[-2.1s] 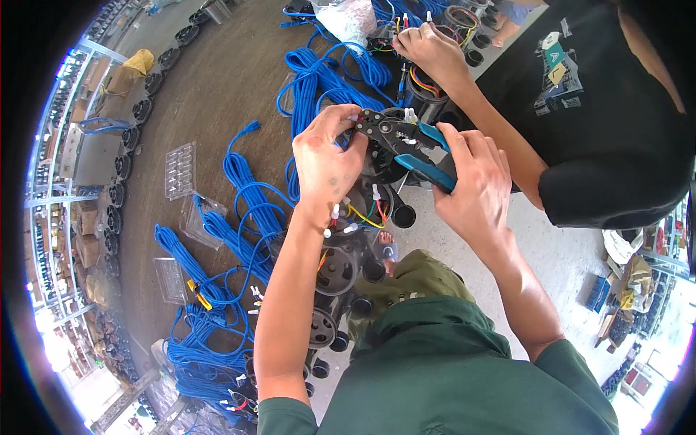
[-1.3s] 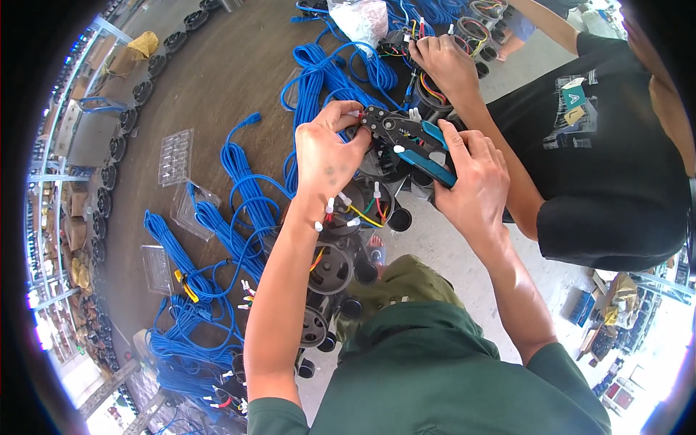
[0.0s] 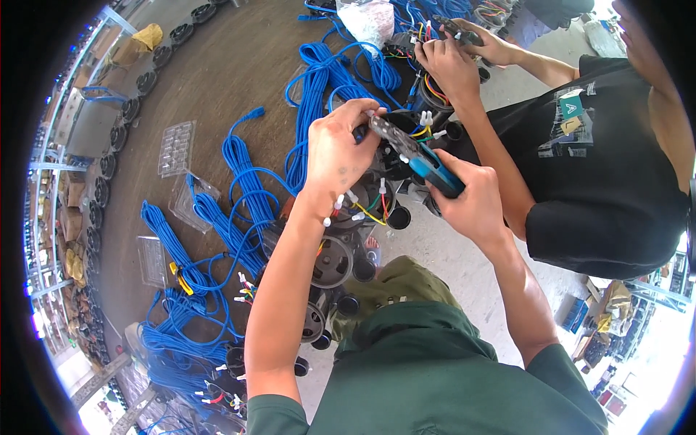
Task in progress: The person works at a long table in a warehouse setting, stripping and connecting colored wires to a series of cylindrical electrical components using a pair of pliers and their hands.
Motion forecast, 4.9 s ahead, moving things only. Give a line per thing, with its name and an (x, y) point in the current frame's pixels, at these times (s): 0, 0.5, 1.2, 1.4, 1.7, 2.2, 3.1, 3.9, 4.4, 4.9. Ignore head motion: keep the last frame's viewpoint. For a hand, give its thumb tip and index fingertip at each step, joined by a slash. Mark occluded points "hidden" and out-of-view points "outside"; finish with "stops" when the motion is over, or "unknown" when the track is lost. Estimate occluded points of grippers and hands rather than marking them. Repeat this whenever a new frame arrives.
teal-handled crimping pliers: (416, 156) (435, 142) (463, 256) (455, 239) (456, 180) (431, 66) (409, 67) (385, 130) (382, 127) (379, 128)
black end cap with colored wires: (393, 146) (391, 146) (389, 143) (390, 143) (391, 141) (399, 150) (394, 145) (388, 163) stops
left hand: (374, 128)/(373, 106) (375, 123)/(368, 97) (382, 115)/(385, 115) (380, 113)/(386, 116) (387, 114)/(394, 113) (399, 121)/(388, 122) (388, 125)/(388, 124) (379, 137)/(380, 132) (379, 136)/(375, 142) (375, 135)/(376, 132)
right hand: (434, 190)/(432, 150) (435, 189)/(431, 162) (462, 279)/(470, 254) (453, 264)/(460, 231) (446, 210)/(452, 175) (406, 102)/(412, 103) (392, 105)/(396, 94) (424, 161)/(425, 122) (420, 158)/(419, 127) (416, 159)/(409, 123)

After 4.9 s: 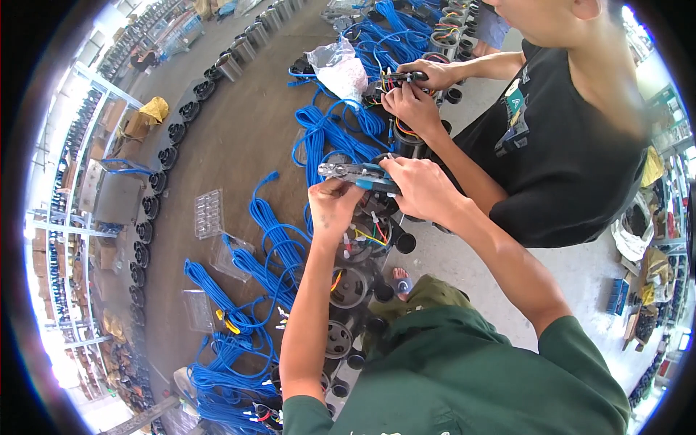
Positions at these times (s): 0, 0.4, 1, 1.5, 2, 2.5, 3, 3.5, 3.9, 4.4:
teal-handled crimping pliers: (364, 175) (366, 174) (366, 171) (365, 175) (379, 162) (393, 154) (361, 134) (381, 128) (390, 123) (381, 130)
black end cap with colored wires: (376, 201) (379, 201) (376, 205) (373, 209) (377, 197) (375, 188) (382, 192) (387, 189) stops
small white wire connector: hidden hidden hidden hidden hidden (348, 183) (350, 189) (369, 179) (368, 175) (370, 181)
left hand: (361, 182)/(362, 179) (363, 186)/(364, 186) (363, 184)/(361, 185) (361, 185)/(362, 180) (358, 184)/(357, 181) (354, 186)/(354, 183) (375, 185)/(354, 192) (386, 182)/(377, 174) stops
right hand: (399, 192)/(387, 165) (402, 194)/(389, 168) (392, 192)/(395, 171) (391, 194)/(392, 180) (389, 191)/(396, 182) (395, 196)/(405, 184) (374, 164)/(381, 158) (382, 163)/(386, 159) (385, 156)/(391, 156) (381, 163)/(387, 159)

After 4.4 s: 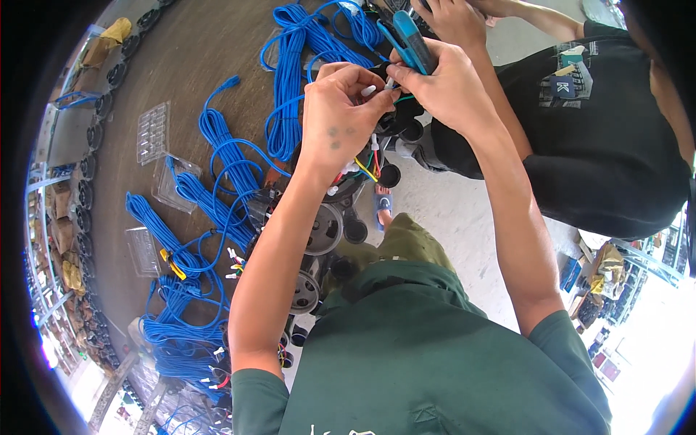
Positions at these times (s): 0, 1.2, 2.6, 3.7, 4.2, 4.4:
teal-handled crimping pliers: (401, 30) (375, 86) (372, 74) (406, 45) (438, 185) (435, 203)
black end cap with colored wires: (394, 112) (383, 117) hidden (387, 106) (362, 82) (337, 97)
small white wire connector: (369, 91) hidden hidden (354, 82) hidden hidden
left hand: (389, 94)/(379, 90) (371, 101)/(368, 92) (371, 92)/(377, 96) (366, 85)/(362, 83) (333, 67)/(332, 57) (263, 43)/(254, 46)
right hand: (391, 71)/(399, 69) (419, 119)/(424, 93) (395, 107)/(412, 96) (396, 86)/(405, 83) (423, 214)/(428, 210) (423, 229)/(426, 224)

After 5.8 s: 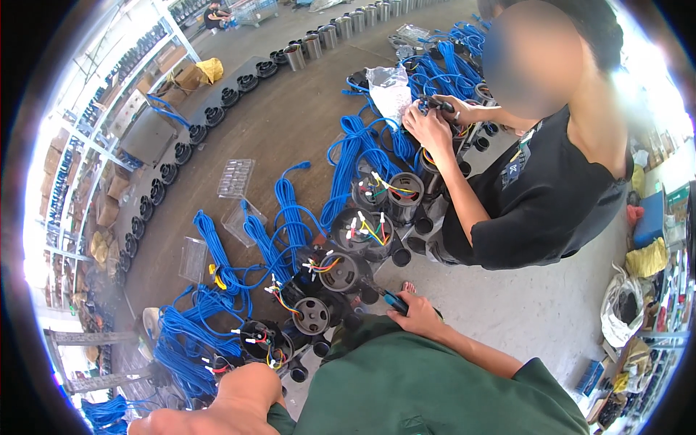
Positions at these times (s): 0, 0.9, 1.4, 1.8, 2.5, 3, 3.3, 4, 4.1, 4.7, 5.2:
teal-handled crimping pliers: (389, 298) (382, 278) (380, 292) (408, 286) (411, 298) (403, 311) (400, 310) (411, 321) (418, 326) (428, 316) (422, 317)
small white wire connector: hidden hidden hidden hidden (428, 122) (424, 134) (422, 136) (407, 143) (410, 147) stops
left hand: outside (339, 305)/(341, 322) (375, 271)/(374, 280) (442, 183)/(438, 189) (434, 125)/(432, 132) (430, 142)/(421, 135) (428, 140)/(422, 135) (412, 143)/(409, 145) (413, 146)/(409, 148) (414, 147)/(410, 148) (414, 148)/(417, 147)
right hand: (389, 312)/(395, 297) (380, 295)/(389, 276) (385, 308)/(393, 292) (409, 302)/(422, 292) (415, 314)/(427, 299) (412, 327)/(420, 306) (408, 327)/(417, 307) (423, 334)/(427, 310) (428, 337)/(431, 315) (429, 325)/(436, 306) (427, 331)/(434, 308)

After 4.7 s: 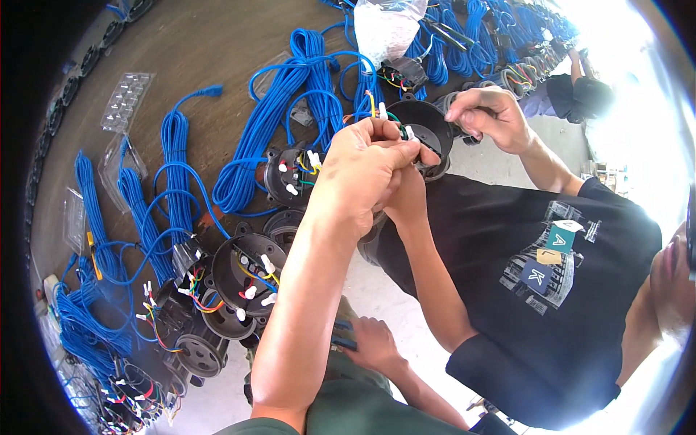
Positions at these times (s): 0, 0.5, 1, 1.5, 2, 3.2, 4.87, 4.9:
teal-handled crimping pliers: (343, 335) (335, 334) (333, 331) (348, 317) (296, 368) (189, 423) outside outside
left hand: (411, 137)/(402, 135) (410, 139)/(414, 139) (402, 135)/(411, 129) (385, 233)/(376, 224) (279, 406)/(273, 396) outside outside outside
right hand: (343, 347)/(355, 326) (339, 351)/(351, 326) (341, 344)/(354, 323) (350, 327)/(346, 303) (314, 355)/(319, 338) outside unknown

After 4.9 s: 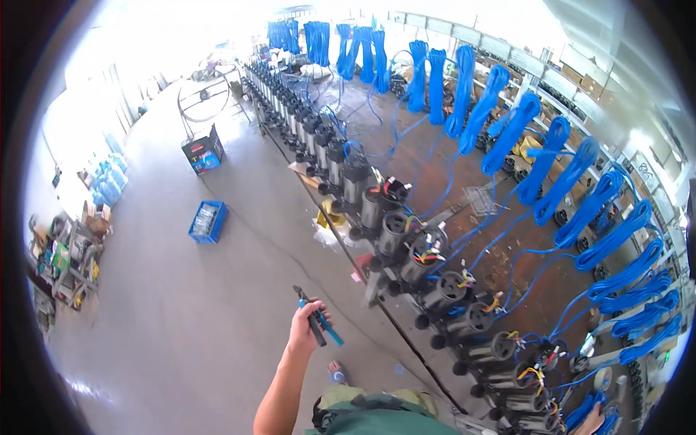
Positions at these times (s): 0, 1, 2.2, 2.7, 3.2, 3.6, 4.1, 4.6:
teal-handled crimping pliers: (313, 315) (378, 192) (344, 190) (379, 206) (376, 205) (358, 178) (356, 188) (348, 197)
flat gray metal bar: (373, 287) (417, 255) (396, 211) (396, 211) (396, 211) (396, 211) hidden hidden
black end cap with colored wires: (395, 190) (395, 190) (404, 192) (408, 169) (409, 172) (396, 162) (383, 161) (375, 155)
left hand: (316, 302)/(317, 299) (388, 185)/(389, 188) (335, 196)/(357, 193) (365, 214)/(384, 210) (366, 214)/(382, 213) (375, 172)/(375, 176) (375, 184)/(377, 188) (365, 191)/(368, 199)
right hand: (599, 403)/(598, 402) (397, 246)/(398, 254) (418, 212)/(421, 214) (423, 183)/(426, 178) (423, 187)/(424, 183) (410, 182)/(410, 178) (400, 182)/(402, 176) (394, 181)/(394, 176)

